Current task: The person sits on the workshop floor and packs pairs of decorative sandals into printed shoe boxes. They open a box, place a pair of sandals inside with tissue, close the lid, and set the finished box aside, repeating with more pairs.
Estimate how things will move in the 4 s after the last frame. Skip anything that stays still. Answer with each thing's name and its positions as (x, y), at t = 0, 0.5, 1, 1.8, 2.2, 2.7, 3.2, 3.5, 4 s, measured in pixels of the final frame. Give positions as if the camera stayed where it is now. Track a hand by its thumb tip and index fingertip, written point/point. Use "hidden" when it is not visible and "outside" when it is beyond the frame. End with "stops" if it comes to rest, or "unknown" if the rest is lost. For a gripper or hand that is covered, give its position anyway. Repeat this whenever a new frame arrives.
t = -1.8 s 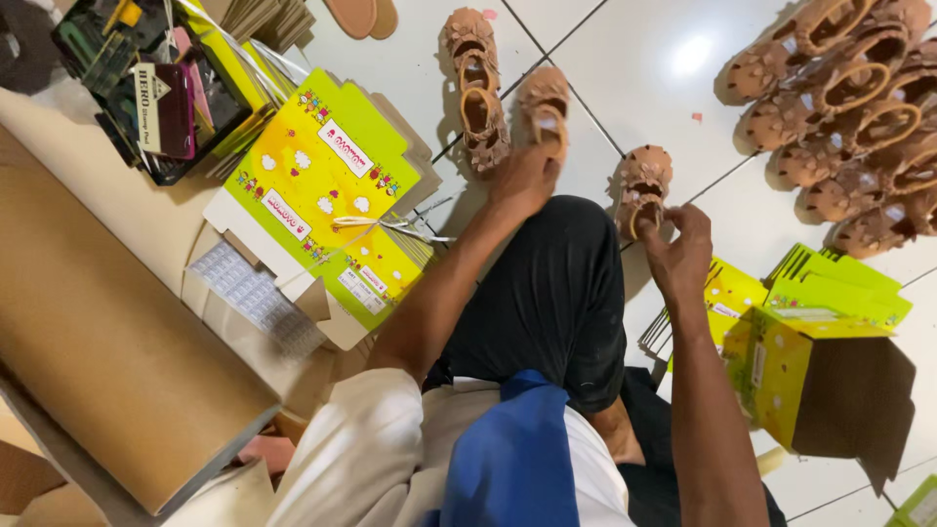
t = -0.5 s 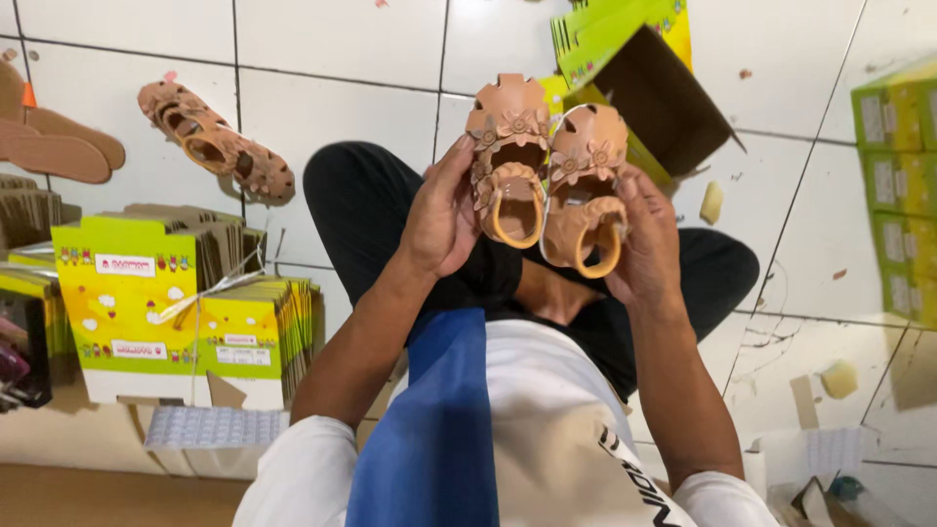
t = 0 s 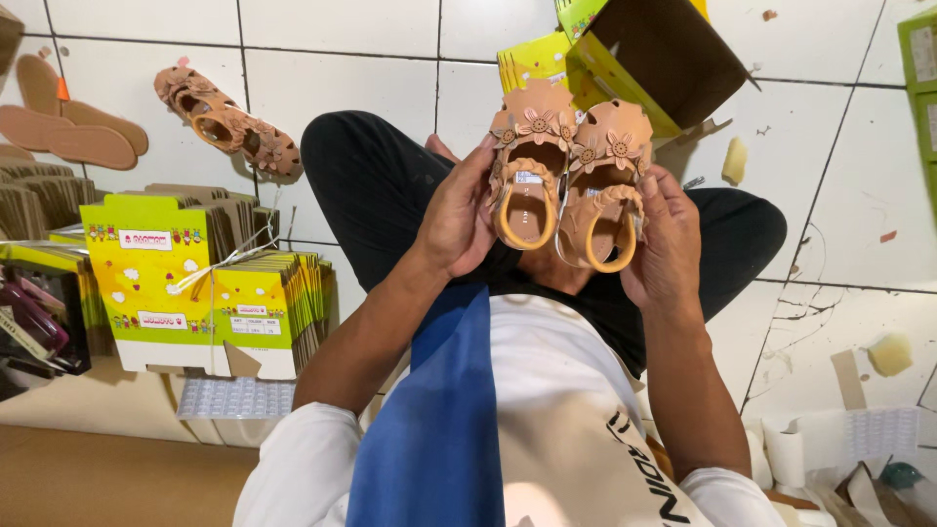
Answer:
tan flower sandal: (531, 164) (512, 174) (519, 174) (534, 189) (541, 176) (554, 183) (533, 166) (553, 206) (606, 125)
tan flower sandal: (605, 183) (576, 189) (584, 188) (607, 202) (628, 174) (637, 174) (624, 181) (611, 230) (700, 107)
left hand: (484, 143)/(518, 143) (471, 157)/(506, 150) (478, 159)/(512, 148) (497, 155)/(560, 158) (495, 149)/(559, 143) (519, 170)/(568, 143) (497, 146)/(553, 127) (537, 179)/(578, 156) (619, 126)/(613, 53)
right hand: (650, 176)/(628, 166) (613, 179)/(594, 173) (620, 186)/(607, 175) (669, 188)/(621, 169) (579, 251)/(639, 212) (601, 244)/(630, 205) (710, 234)/(746, 185) (630, 249)/(630, 227) (690, 142)/(732, 121)

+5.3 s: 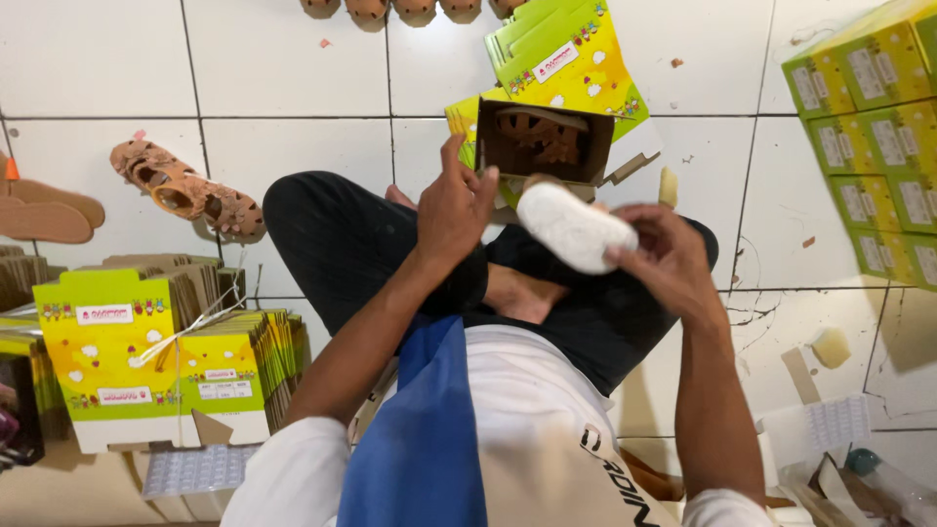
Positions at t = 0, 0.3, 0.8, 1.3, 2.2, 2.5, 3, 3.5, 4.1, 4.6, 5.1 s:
tan flower sandal: (539, 136) (539, 136) (539, 136) (539, 136) (541, 121) (534, 218) (504, 317) stops
tan flower sandal: (575, 227) (542, 160) (532, 150) (530, 152) (518, 141) (532, 185) (514, 291) stops
yellow-green printed shoe box: (543, 149) (541, 148) (542, 141) (539, 144) (526, 137) (532, 195) (517, 297) (514, 304) (514, 300) (519, 305) (518, 294)
left hand: (497, 173)/(462, 135) (491, 164)/(470, 139) (487, 167)/(473, 147) (492, 162)/(473, 141) (508, 160)/(472, 147) (496, 169)/(500, 157) (497, 275)/(506, 258) (456, 295)/(488, 268) (470, 299)/(495, 277) (474, 297)/(494, 275) (476, 279)/(491, 259)
right hand: (611, 254)/(619, 221) (575, 171)/(580, 140) (565, 155)/(566, 127) (559, 151)/(551, 125) (586, 125)/(597, 130) (597, 241)/(592, 237) (566, 284)/(562, 260) (578, 301)/(566, 267) (563, 314)/(568, 260) (562, 276)/(562, 263) (551, 332)/(555, 300)

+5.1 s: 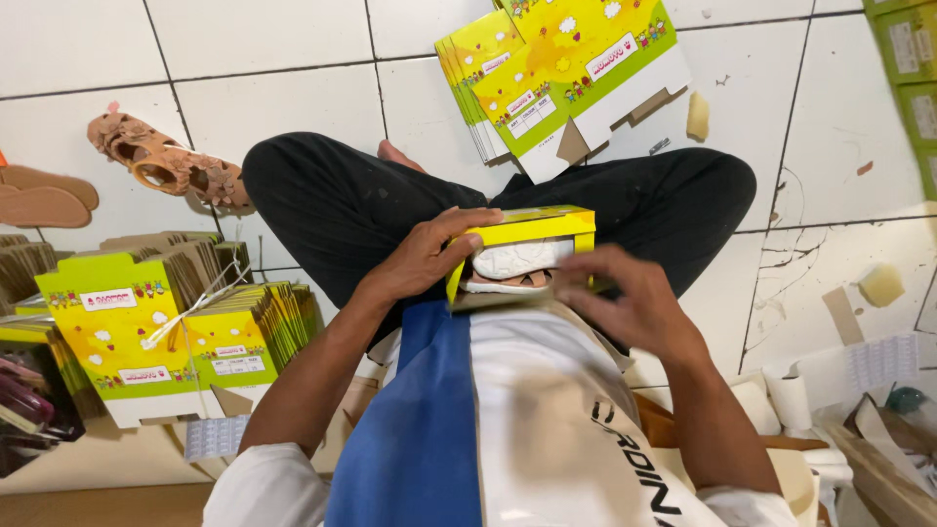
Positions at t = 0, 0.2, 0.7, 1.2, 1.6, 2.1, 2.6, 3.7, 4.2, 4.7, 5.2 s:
yellow-green printed shoe box: (520, 258) (520, 261) (521, 263) (527, 265) (528, 261) (528, 258) (526, 257) (521, 161) (525, 154) (526, 156) (556, 192)
left hand: (477, 240)/(493, 216) (473, 260)/(495, 228) (481, 248)/(494, 210) (499, 252)/(510, 234) (499, 242)/(507, 225) (502, 231)/(503, 218) (502, 223)/(500, 210) (493, 190)/(466, 138) (505, 204)/(471, 132) (505, 201)/(469, 148) (525, 250)/(492, 147)
right hand: (561, 294)/(564, 259) (556, 263)/(553, 241) (551, 243)/(545, 215) (562, 250)/(559, 231) (558, 243)/(555, 226) (556, 229)/(554, 220) (555, 216)/(569, 211) (542, 220)/(550, 171) (557, 230)/(553, 167) (554, 222)/(555, 171) (569, 217)/(571, 176)

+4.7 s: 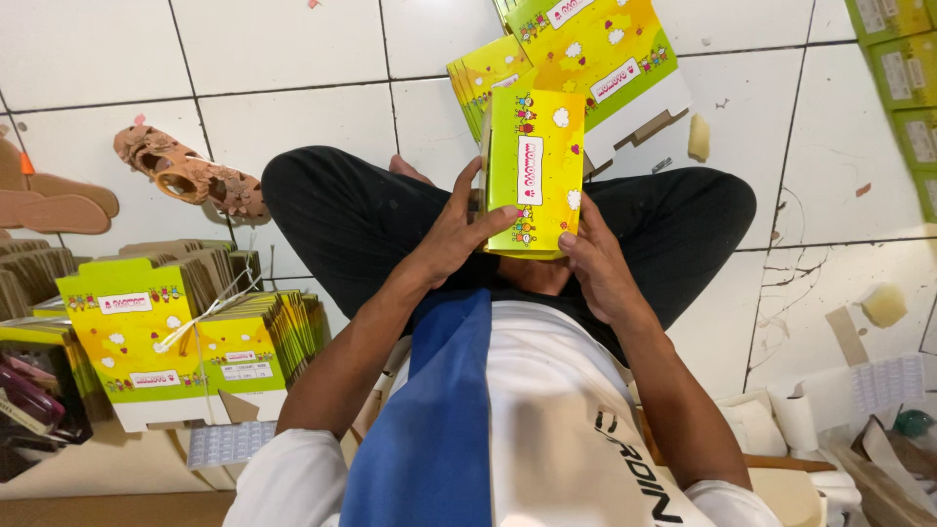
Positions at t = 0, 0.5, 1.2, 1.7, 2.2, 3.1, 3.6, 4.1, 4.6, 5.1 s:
yellow-green printed shoe box: (533, 173) (562, 207) (532, 192) (528, 213) (520, 266) outside outside outside outside outside
yellow-green printed shoe box: (593, 66) (593, 66) (593, 66) (593, 66) (593, 66) (593, 66) (593, 66) (593, 66) (587, 43) (573, 84)
left hand: (513, 215)/(478, 165) (531, 263)/(501, 164) (484, 185)/(496, 193) (488, 238)/(481, 158) (502, 248)/(521, 178) (449, 182)/(434, 155) (455, 176)/(435, 151) (471, 164)/(453, 142) (543, 144)/(524, 66) (497, 68)/(506, 68)
right hand: (560, 236)/(561, 188) (575, 232)/(576, 194) (591, 210)/(564, 193) (612, 203)/(621, 161) (558, 299)/(551, 222) outside outside outside (685, 164)/(694, 158) (622, 171)/(617, 121)

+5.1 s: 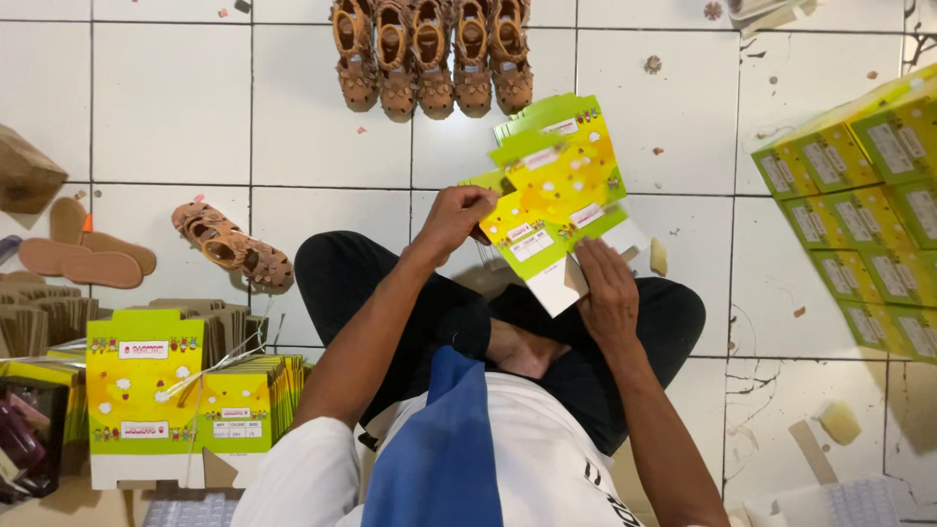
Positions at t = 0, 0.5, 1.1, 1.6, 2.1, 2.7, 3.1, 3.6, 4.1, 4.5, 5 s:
yellow-green printed shoe box: (549, 212) (492, 223) (523, 238) (499, 250) (516, 230) (520, 225) (516, 232) (533, 245) (549, 254) stops
left hand: (493, 196)/(500, 196) (523, 255)/(489, 150) (509, 278)/(509, 181) (466, 218)/(453, 221) (482, 222)/(483, 195) (509, 226)/(488, 181) (492, 211)/(491, 187) (512, 203)/(510, 175) (491, 252)/(490, 225) (495, 246)/(494, 225) (527, 255)/(512, 211)
right hand: (588, 279)/(582, 241) (507, 291)/(506, 264) (558, 242)/(564, 221) (544, 212)/(545, 195) (521, 215)/(508, 172) (530, 218)/(511, 178) (537, 233)/(515, 203) (555, 233)/(533, 203) (507, 238)/(519, 209) (503, 235)/(520, 212) (529, 226)/(524, 213)

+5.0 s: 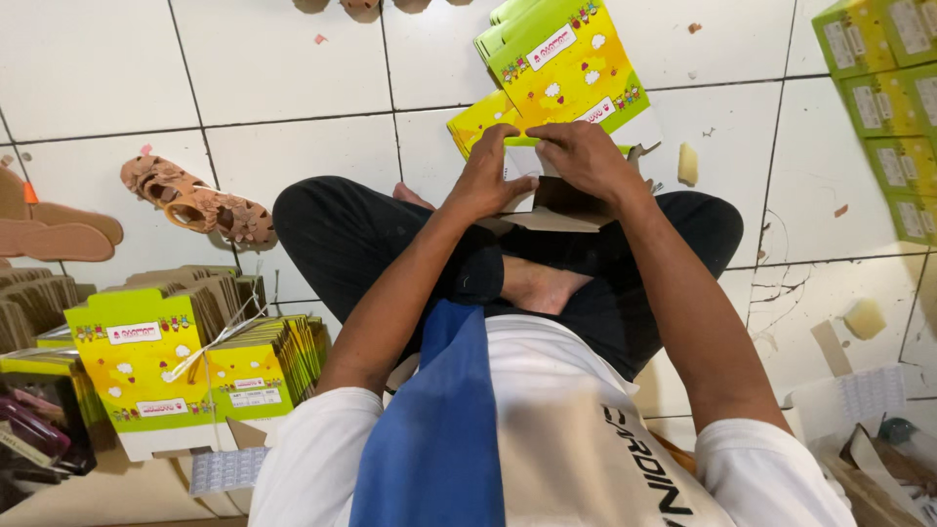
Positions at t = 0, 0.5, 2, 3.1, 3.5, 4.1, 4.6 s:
yellow-green printed shoe box: (564, 179) (572, 191) (562, 185) (559, 192) (555, 200) (574, 174) (536, 209)
left hand: (538, 182)/(518, 128) (536, 190)/(502, 113) (547, 181)/(501, 116) (538, 197)/(508, 140) (544, 246)/(523, 144) (533, 225)/(509, 143) (454, 216)/(493, 197)
right hand: (539, 147)/(532, 130) (657, 196)/(662, 144) (580, 192)/(615, 176) (598, 181)/(605, 173) (591, 183)/(598, 177) (649, 222)/(613, 202) (685, 247)/(651, 248)

